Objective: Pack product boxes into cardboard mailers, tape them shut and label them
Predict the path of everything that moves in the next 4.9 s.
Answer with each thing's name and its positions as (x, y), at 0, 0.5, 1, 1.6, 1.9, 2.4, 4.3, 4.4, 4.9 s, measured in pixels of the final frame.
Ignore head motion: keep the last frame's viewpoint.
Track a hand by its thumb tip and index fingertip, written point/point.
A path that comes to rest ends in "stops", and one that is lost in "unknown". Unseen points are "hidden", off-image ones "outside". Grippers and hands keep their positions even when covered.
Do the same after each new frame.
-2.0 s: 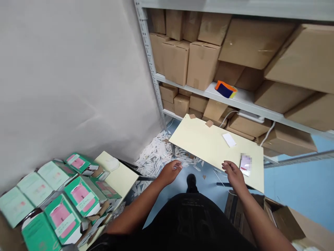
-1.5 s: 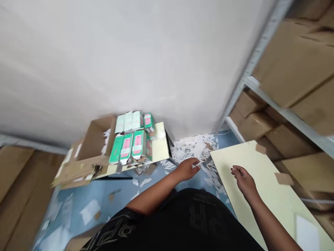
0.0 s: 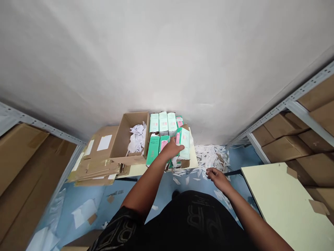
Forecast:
green product box with pink picture: (183, 143) (253, 162) outside (310, 200) (298, 193) (318, 202) (312, 199) (312, 196) (312, 196)
left hand: (184, 147)/(177, 137) (254, 175)/(244, 154) (318, 208)/(302, 196) (291, 197)/(293, 194) (292, 189)/(296, 186) (311, 201)/(313, 194) outside (327, 160)/(324, 161) (324, 184)/(328, 199)
right hand: (207, 171)/(206, 172) (256, 165)/(245, 164) outside (298, 202)/(305, 197) (282, 195)/(291, 193) (304, 201)/(313, 201) (305, 204)/(324, 201) (317, 213)/outside outside

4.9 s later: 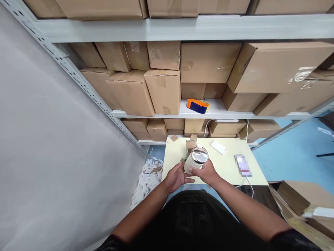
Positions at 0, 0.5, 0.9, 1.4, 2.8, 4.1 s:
green product box with pink picture: (189, 150) (189, 150) (189, 150) (189, 150) (189, 150) (194, 157)
white tumbler with silver lid: (196, 160) (201, 165) (219, 158) (218, 158) (231, 171) (201, 149)
left hand: (183, 163)/(193, 164) (190, 162)/(207, 173) (205, 160)/(220, 166) (207, 171)/(211, 162) (212, 168)/(237, 192) (192, 155)/(189, 158)
right hand: (188, 168)/(189, 153) (202, 168)/(198, 156) (226, 151)/(218, 146) (223, 153)/(218, 144) (252, 156)/(227, 143) (200, 150)/(207, 143)

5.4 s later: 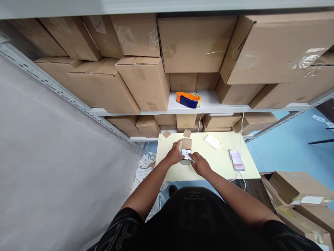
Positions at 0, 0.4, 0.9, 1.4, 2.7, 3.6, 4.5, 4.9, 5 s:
green product box with pink picture: (186, 155) (188, 155) (187, 156) (187, 155) (167, 137) stops
left hand: (184, 157)/(182, 142) (186, 159)/(186, 153) (184, 158)/(187, 155) (185, 160)/(187, 161) (168, 143)/(167, 135) (167, 167)/(168, 165) (195, 174)/(194, 171) (188, 165)/(188, 163) (186, 163)/(186, 161)
right hand: (193, 162)/(188, 154) (194, 162)/(190, 154) (193, 161)/(191, 155) (193, 161)/(191, 155) (170, 147)/(171, 140) (195, 166)/(196, 165) (219, 162)/(217, 158) (192, 105)/(195, 97) (187, 103)/(190, 99)

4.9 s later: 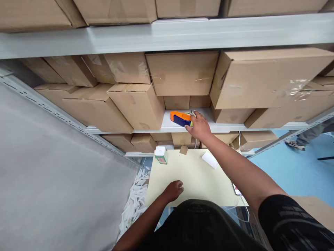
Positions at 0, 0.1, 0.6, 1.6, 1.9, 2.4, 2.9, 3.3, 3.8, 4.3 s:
orange and blue tape dispenser: (182, 119) (181, 119) (205, 150) (215, 184) stops
left hand: (183, 189)/(183, 186) (181, 186)/(181, 184) (174, 185)/(175, 184) (196, 248)/(193, 238) outside outside unknown
right hand: (185, 125)/(189, 117) (181, 123)/(185, 118) (207, 159)/(208, 156) (225, 195)/(220, 188) (202, 206)/(200, 198) outside outside unknown

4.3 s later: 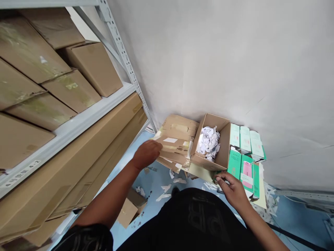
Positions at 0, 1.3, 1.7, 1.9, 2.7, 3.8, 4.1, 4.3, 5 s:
brown cardboard mailer with white labels: (172, 145) outside outside outside outside outside outside outside outside
left hand: (159, 151)/(163, 149) outside outside outside outside outside outside outside outside
right hand: (218, 178)/(216, 179) outside outside outside unknown

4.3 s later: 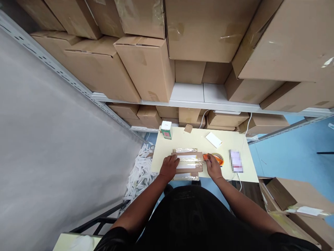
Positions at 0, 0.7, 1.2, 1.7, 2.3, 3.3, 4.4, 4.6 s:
orange and blue tape dispenser: (214, 160) (216, 154) (187, 160) (185, 161) (196, 161) (206, 167) (212, 172) (211, 172)
brown cardboard mailer with white labels: (187, 163) (188, 163) (183, 169) (183, 169) (200, 170) stops
left hand: (176, 164)/(180, 160) (178, 160)/(179, 160) (175, 160)/(176, 161) (173, 158)/(174, 162) (171, 166)/(171, 168) (188, 175)/(184, 170) (180, 162)/(181, 166) (179, 161)/(180, 165)
right hand: (206, 160)/(206, 154) (216, 158)/(217, 159) (186, 163)/(188, 163) (182, 164)/(184, 163) (193, 163)/(197, 164) (205, 168)/(211, 169) (211, 173)/(217, 175) (211, 173)/(217, 175)

